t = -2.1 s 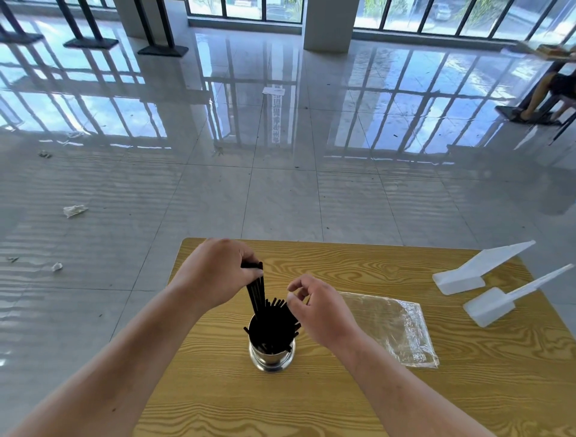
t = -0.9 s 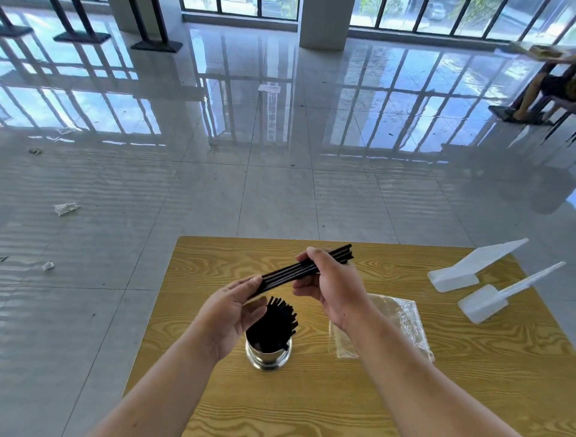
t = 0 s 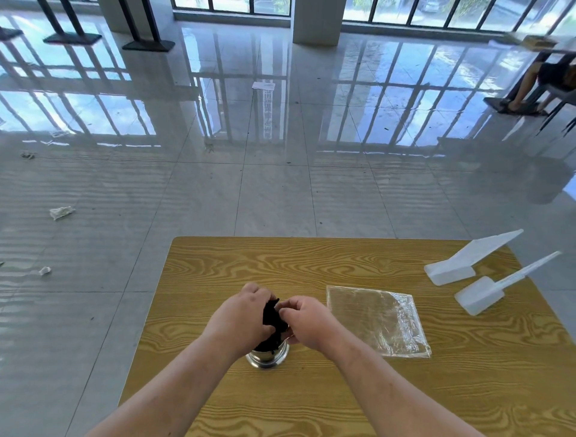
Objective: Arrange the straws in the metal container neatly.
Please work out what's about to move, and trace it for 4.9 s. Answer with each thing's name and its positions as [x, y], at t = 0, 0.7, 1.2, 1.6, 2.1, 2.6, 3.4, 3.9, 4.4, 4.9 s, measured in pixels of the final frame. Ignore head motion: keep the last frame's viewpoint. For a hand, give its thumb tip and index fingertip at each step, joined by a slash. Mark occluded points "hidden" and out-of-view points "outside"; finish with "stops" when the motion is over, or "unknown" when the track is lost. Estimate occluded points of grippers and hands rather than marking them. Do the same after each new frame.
single black straw: hidden hidden [269, 260] [301, 261] hidden hidden hidden hidden hidden hidden
pair of black straws: hidden hidden hidden hidden hidden hidden [280, 267] [289, 299] hidden hidden
left hand: [273, 324]/[274, 297] [269, 301]/[268, 309] [256, 240]/[256, 234] [250, 279]/[247, 270] [271, 358]/[268, 333] [263, 325]/[262, 327] [239, 264]/[240, 263] [259, 343]/[257, 332] [275, 344]/[276, 337] [258, 306]/[261, 306]
right hand: [282, 312]/[274, 315] [293, 307]/[286, 305] [316, 296]/[302, 296] [313, 246]/[300, 255] [275, 314]/[275, 317] [285, 313]/[283, 314] [290, 295]/[287, 293] [278, 290]/[283, 312] [279, 316]/[280, 309] [283, 310]/[284, 306]

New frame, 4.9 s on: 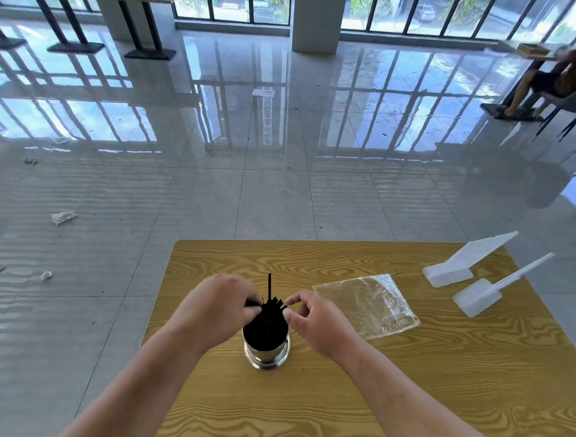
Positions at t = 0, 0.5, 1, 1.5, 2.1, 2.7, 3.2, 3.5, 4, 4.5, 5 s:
single black straw: [269, 296] [269, 296] [266, 316] [283, 290] [292, 288] [275, 310] hidden hidden hidden hidden hidden
bunch of black straws: [254, 304] [248, 301] [250, 303] [234, 282] [241, 245] [250, 257] [282, 280] [294, 292] hidden hidden hidden
left hand: [260, 305]/[263, 305] [254, 300]/[255, 301] [256, 305]/[257, 307] [222, 273]/[226, 266] [193, 247]/[198, 243] [205, 277]/[209, 275] [242, 304]/[248, 302] [243, 310]/[236, 308] [272, 312]/[258, 303] [252, 306]/[254, 311] [242, 291]/[244, 295]
right hand: [284, 310]/[285, 306] [281, 311]/[276, 304] [272, 318]/[255, 308] [300, 294]/[281, 280] [301, 290]/[291, 281] [273, 310]/[273, 308] [288, 259]/[279, 270] [294, 263]/[287, 289] [277, 308]/[278, 300] [282, 305]/[279, 302] [290, 302]/[285, 309]

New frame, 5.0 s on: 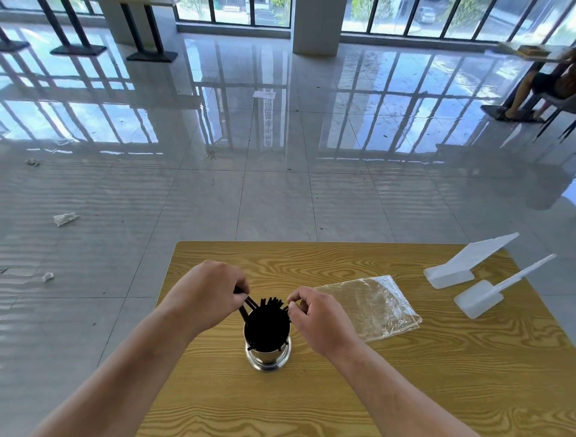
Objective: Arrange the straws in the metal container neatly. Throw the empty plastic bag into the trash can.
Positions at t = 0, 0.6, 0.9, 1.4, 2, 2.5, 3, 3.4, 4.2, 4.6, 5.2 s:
bunch of black straws: [248, 305] [260, 257] [291, 281] hidden hidden hidden hidden hidden hidden hidden hidden
clear plastic bag: [368, 309] [368, 309] [368, 309] [368, 309] [368, 309] [366, 296] [359, 298] [366, 297] [410, 363] [471, 420] outside
left hand: [243, 292]/[246, 296] [218, 255]/[219, 250] [243, 298]/[245, 296] [260, 307]/[251, 289] [334, 296]/[325, 270] [362, 316]/[355, 284] [356, 339]/[344, 302] [364, 319]/[361, 319] [431, 357]/[410, 357] [464, 407]/[468, 408] outside
right hand: [291, 303]/[286, 310] [271, 297]/[269, 287] [299, 254]/[285, 275] [280, 310]/[284, 301] [359, 296]/[363, 288] [378, 299]/[385, 282] [373, 322]/[379, 299] [379, 308]/[384, 304] [411, 369]/[397, 354] [493, 428]/[477, 427] outside

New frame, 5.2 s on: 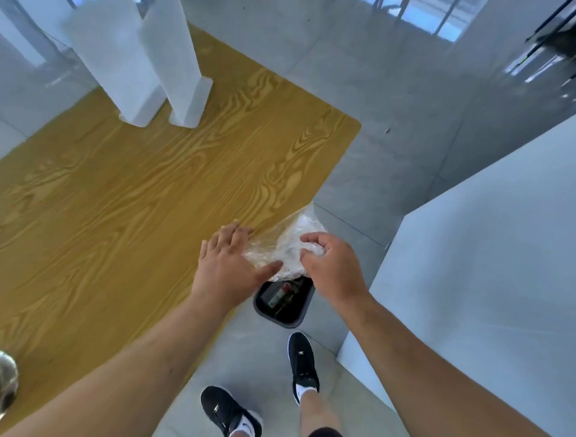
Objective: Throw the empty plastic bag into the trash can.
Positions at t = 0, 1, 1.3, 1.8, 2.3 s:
clear plastic bag: [288, 246] [285, 286] [284, 298] hidden hidden
left hand: [282, 259]/[250, 226] [295, 228]/[280, 190] [296, 230]/[280, 193] stops
right hand: [305, 252]/[299, 241] [302, 286]/[299, 279] [297, 284]/[292, 283] [285, 294]/[290, 279] [278, 296]/[283, 269]

